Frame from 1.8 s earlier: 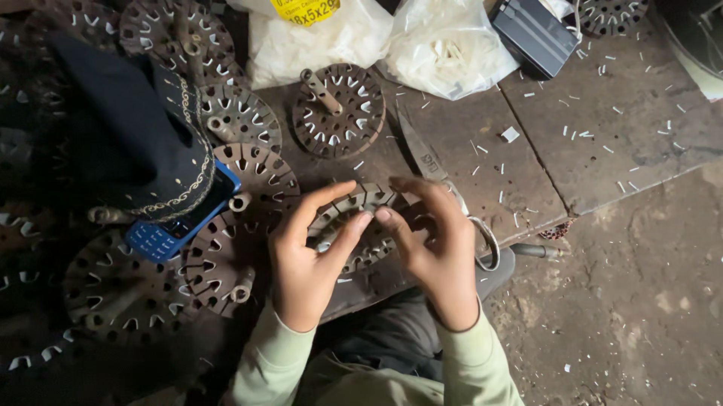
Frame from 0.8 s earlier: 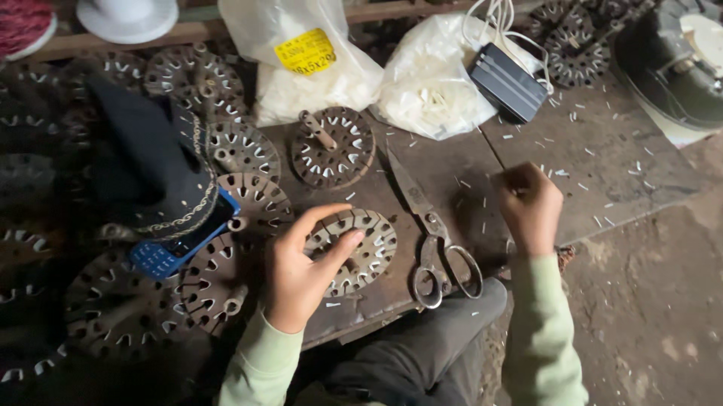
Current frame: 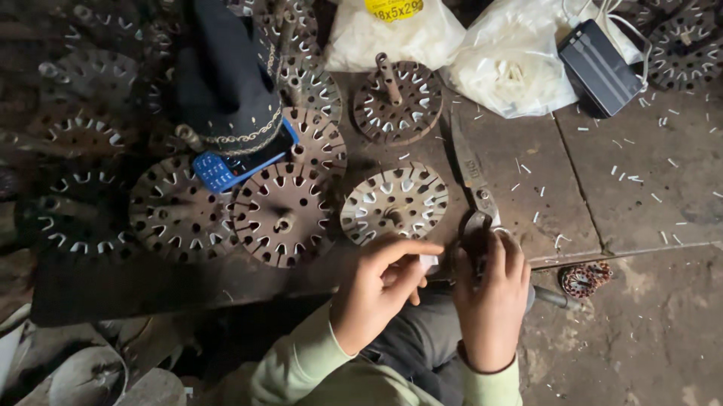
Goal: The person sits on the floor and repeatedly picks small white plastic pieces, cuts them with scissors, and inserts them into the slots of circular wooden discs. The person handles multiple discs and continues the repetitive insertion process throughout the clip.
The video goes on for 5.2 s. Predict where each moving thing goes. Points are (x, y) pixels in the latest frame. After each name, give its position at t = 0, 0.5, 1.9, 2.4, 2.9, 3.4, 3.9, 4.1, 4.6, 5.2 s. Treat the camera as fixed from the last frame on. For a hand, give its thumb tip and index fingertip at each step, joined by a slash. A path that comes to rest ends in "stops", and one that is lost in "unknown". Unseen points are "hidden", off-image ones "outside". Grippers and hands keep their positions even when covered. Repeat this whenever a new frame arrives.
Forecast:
light slotted disc with shaft: (394, 208) (394, 208) (394, 208) (394, 208) (394, 208) (394, 208) (401, 199) (398, 203) (400, 199) (413, 241)
large metal scissors: (481, 201) (490, 270) (452, 296) (496, 205) (493, 183) stops
small white plastic piece: (428, 262) (440, 276) (458, 276) (441, 267) (444, 278) (430, 193) hidden hidden hidden hidden
left hand: (425, 265)/(438, 255) (441, 279)/(454, 276) (448, 280)/(447, 271) (431, 268)/(438, 261) (429, 284)/(436, 275) (405, 171)/(403, 155) (394, 170)/(394, 154) (389, 181)/(390, 160) (407, 190)/(393, 159) (410, 250)/(409, 224)
right hand: (467, 254)/(494, 232) (462, 315)/(469, 306) (421, 332)/(432, 330) (477, 271)/(493, 238) (439, 295)/(449, 285) (430, 207)/(433, 207) (415, 180)/(428, 178) (417, 185)/(437, 185) (419, 186)/(441, 161) (425, 256)/(453, 239)

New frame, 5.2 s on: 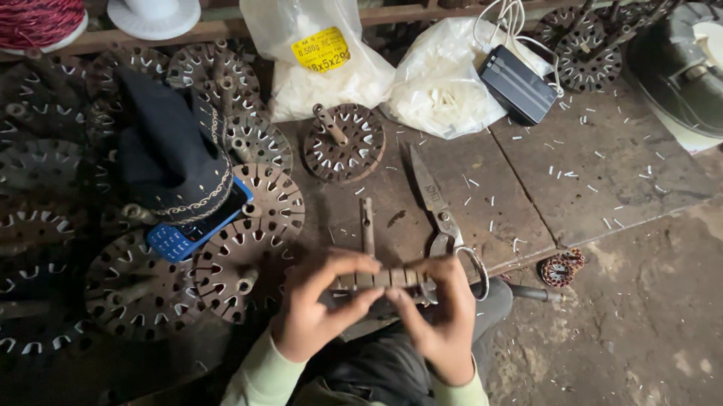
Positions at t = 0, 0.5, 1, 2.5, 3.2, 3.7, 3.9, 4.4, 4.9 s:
light slotted disc with shaft: (378, 279) (367, 324) (359, 241) (374, 189) stops
dark slotted disc with shaft: (589, 63) (589, 63) (589, 63) (603, 75) (459, 329) (379, 282) (377, 270) (371, 281) (364, 278)
left hand: (376, 289)/(369, 266) (371, 335)/(384, 316) (348, 289)/(363, 274) (385, 315)/(388, 306) (386, 345)/(370, 275) (380, 282)/(363, 261) (377, 268)/(357, 250) (365, 280)/(343, 259) (350, 260)/(344, 231)
right hand: (393, 290)/(416, 269) (428, 299)/(426, 280) (378, 231)/(391, 233) outside/(635, 11) (528, 261)/(499, 282) (398, 194)/(366, 219) (435, 204)/(392, 227) (402, 247)/(395, 240) (388, 251)/(391, 224)

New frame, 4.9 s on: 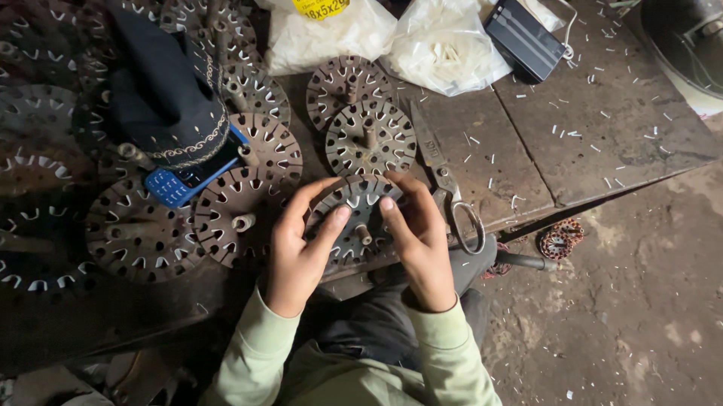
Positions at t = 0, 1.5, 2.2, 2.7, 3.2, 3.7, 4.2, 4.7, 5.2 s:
dark slotted disc with shaft: (358, 222) (369, 251) (364, 229) (364, 220) (361, 219) (355, 222) (355, 225) (357, 224) (360, 235)
left hand: (345, 210)/(340, 183) (378, 277)/(375, 248) (364, 238)/(368, 200) (364, 214)/(355, 176) (345, 209)/(339, 177) (336, 215)/(325, 180) (323, 216)/(316, 189) (322, 220)/(314, 191) (329, 243)/(324, 209)
right hand: (384, 203)/(388, 177) (367, 289)/(382, 250) (414, 225)/(389, 216) (398, 218)/(389, 215) (393, 220)/(386, 213) (393, 222)/(389, 211) (367, 231)/(381, 213) (366, 229)/(382, 212) (384, 238)/(384, 224)

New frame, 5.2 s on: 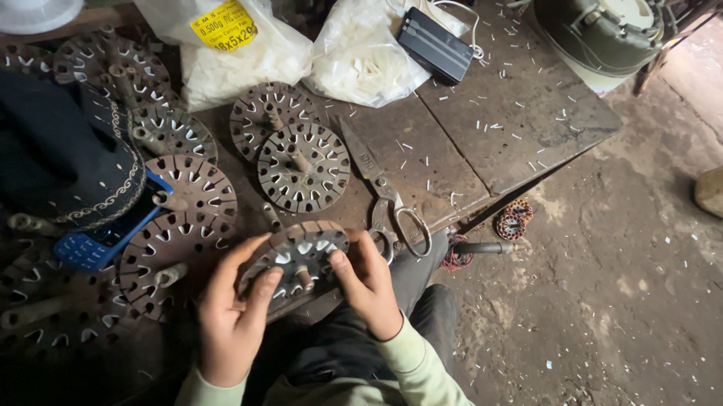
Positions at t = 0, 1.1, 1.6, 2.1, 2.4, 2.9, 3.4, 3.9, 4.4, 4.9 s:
dark slotted disc with shaft: (296, 263) (449, 147) (446, 147) (446, 145) (445, 145) (446, 145) (454, 142) (447, 145) (448, 137) (450, 138)
left hand: (277, 272)/(267, 238) (422, 125)/(431, 114) (423, 124)/(433, 112) (418, 125)/(431, 115) (418, 125)/(432, 113) (410, 132)/(419, 128) (421, 133)/(432, 119) (423, 134)/(427, 131) (433, 135)/(437, 126) (439, 144)/(428, 124)
right hand: (336, 256)/(334, 241) (457, 145)/(463, 140) (449, 138)/(454, 129) (437, 146)/(440, 134) (436, 149)/(434, 132) (436, 159)/(434, 141) (447, 148)/(453, 133) (442, 162)/(444, 148) (451, 127)/(461, 118) (463, 143)/(457, 118)

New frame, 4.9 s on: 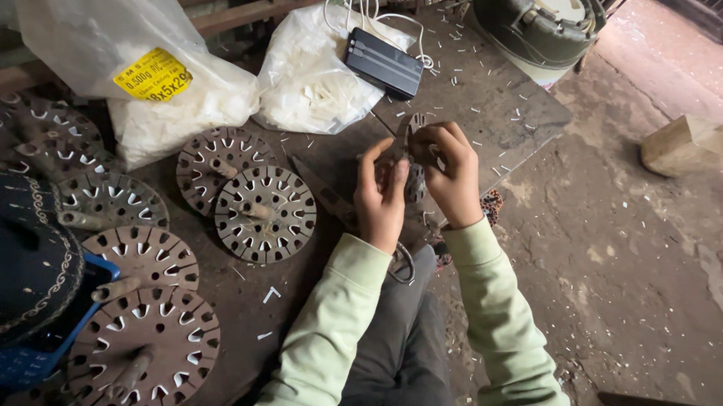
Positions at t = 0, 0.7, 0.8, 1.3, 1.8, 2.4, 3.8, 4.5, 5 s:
left hand: (403, 166)/(389, 146) (383, 158)/(384, 143) (384, 157)/(385, 144) (398, 162)/(392, 143) (373, 154)/(378, 134) (374, 154)/(373, 142) (375, 163)/(374, 138) (379, 155)/(377, 136) (382, 152)/(381, 131)
right hand: (427, 161)/(418, 139) (404, 171)/(406, 159) (400, 160)/(409, 156) (408, 160)/(415, 155) (397, 152)/(406, 142) (404, 173)/(401, 155) (391, 170)/(396, 145) (396, 169)/(394, 152) (393, 156)/(404, 143)

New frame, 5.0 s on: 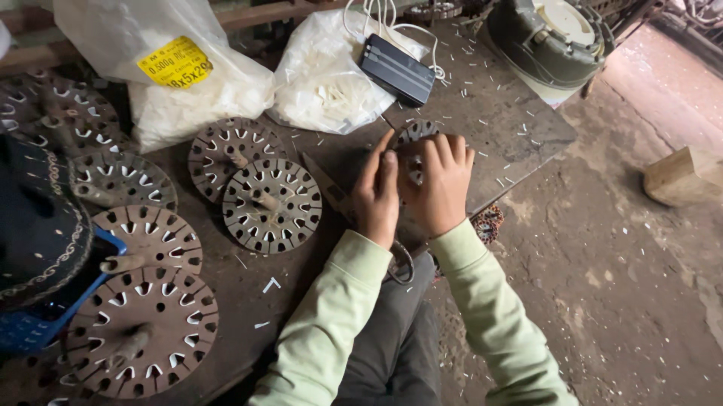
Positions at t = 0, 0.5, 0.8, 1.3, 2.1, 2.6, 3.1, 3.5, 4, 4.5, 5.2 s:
left hand: (389, 156)/(390, 135) (379, 154)/(378, 146) (383, 154)/(383, 139) (389, 158)/(388, 147) (394, 158)/(394, 146) (405, 165)/(397, 145) (385, 154)/(384, 140) (392, 158)/(390, 139) (400, 161)/(397, 141) (382, 157)/(382, 143) (381, 154)/(390, 155)
right hand: (400, 160)/(412, 148) (398, 185)/(397, 168) (393, 177)/(398, 159) (408, 159)/(413, 152) (412, 171)/(415, 161) (420, 164)/(422, 150) (399, 177)/(403, 162) (407, 161)/(418, 160) (416, 162)/(421, 150) (402, 152)/(410, 150) (405, 160)/(417, 145)

